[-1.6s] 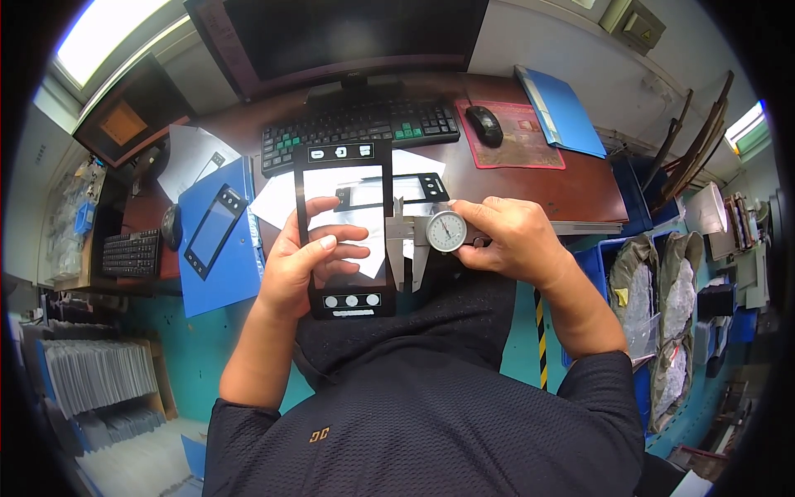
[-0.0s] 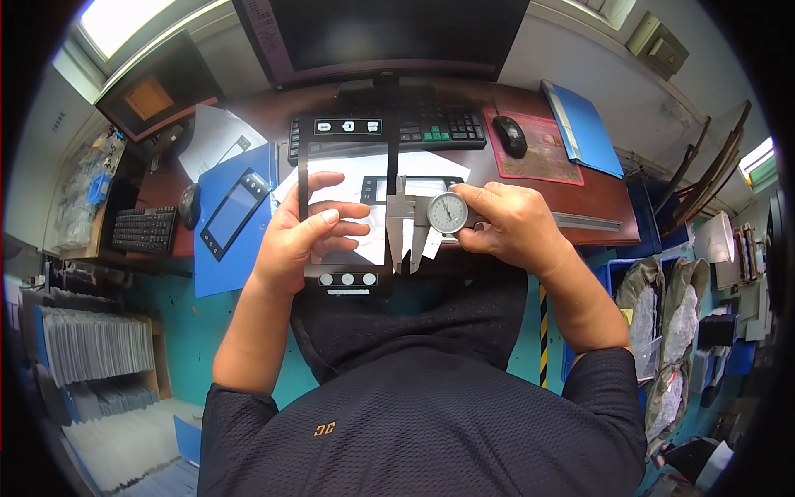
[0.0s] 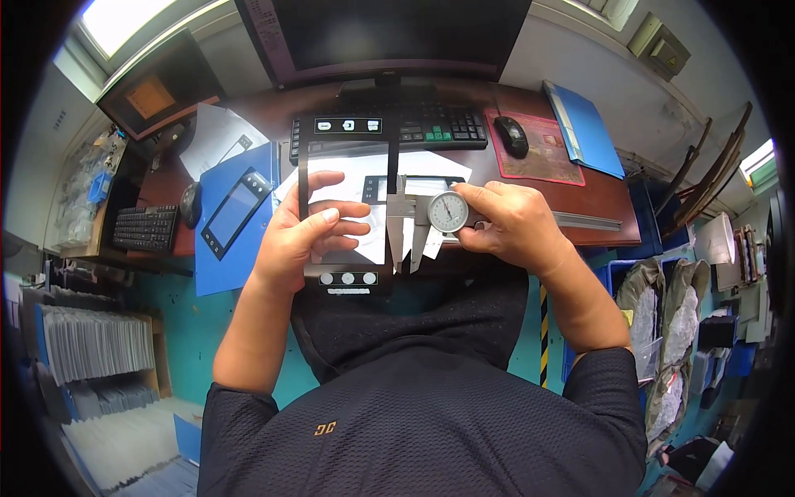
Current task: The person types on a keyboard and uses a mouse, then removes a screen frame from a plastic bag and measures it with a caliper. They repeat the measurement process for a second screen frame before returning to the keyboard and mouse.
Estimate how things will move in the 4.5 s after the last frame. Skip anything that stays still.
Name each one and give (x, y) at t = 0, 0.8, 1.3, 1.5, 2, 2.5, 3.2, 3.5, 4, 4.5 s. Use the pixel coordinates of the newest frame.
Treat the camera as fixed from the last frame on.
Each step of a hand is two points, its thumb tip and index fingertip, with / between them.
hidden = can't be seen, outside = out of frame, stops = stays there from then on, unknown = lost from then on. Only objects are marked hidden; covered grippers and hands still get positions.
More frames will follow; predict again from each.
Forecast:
metal dial caliper: (447, 212) (424, 208) (426, 209) stops
right hand: (470, 224)/(461, 188) (445, 219)/(435, 186) stops

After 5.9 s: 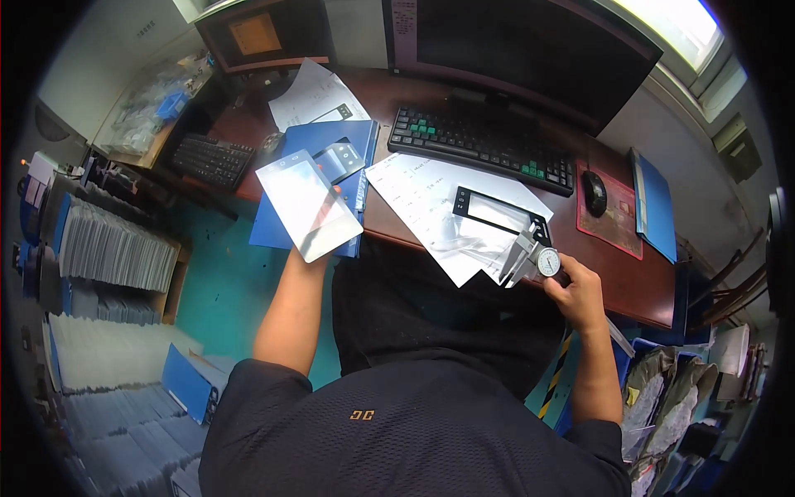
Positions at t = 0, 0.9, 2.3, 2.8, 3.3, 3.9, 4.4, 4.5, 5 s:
black screen frame with clear window: (308, 205) (370, 179) (327, 193) stops
metal dial caliper: (548, 261) (593, 259) (583, 235) stops
left hand: (302, 190)/(315, 166) (347, 182)/(361, 166) (435, 192)/(439, 176) (449, 149)/(440, 128) (447, 143)/(435, 130) (439, 150)/(429, 132) stops
right hand: (549, 278)/(555, 256) (588, 272)/(596, 259) (588, 247)/(590, 226) (595, 203)/(601, 190) (583, 190)/(597, 171) stops

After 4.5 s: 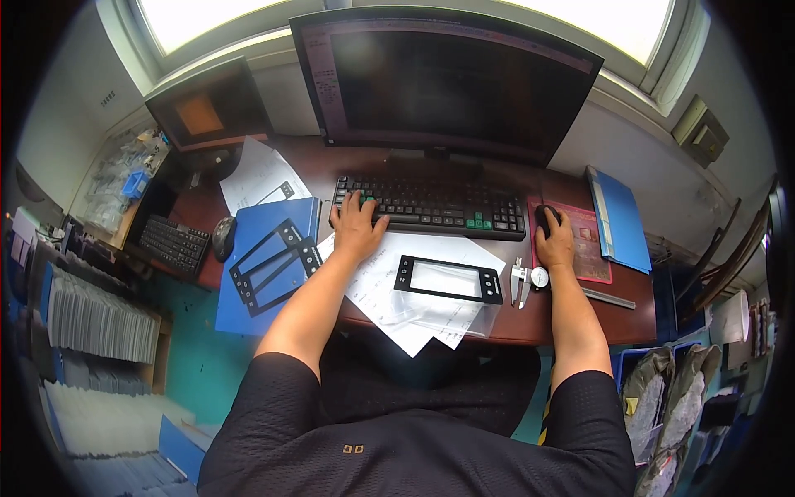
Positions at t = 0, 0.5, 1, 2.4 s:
left hand: (384, 218)/(373, 203) (383, 219)/(373, 204) (383, 213)/(368, 198) (353, 340)/(355, 340)

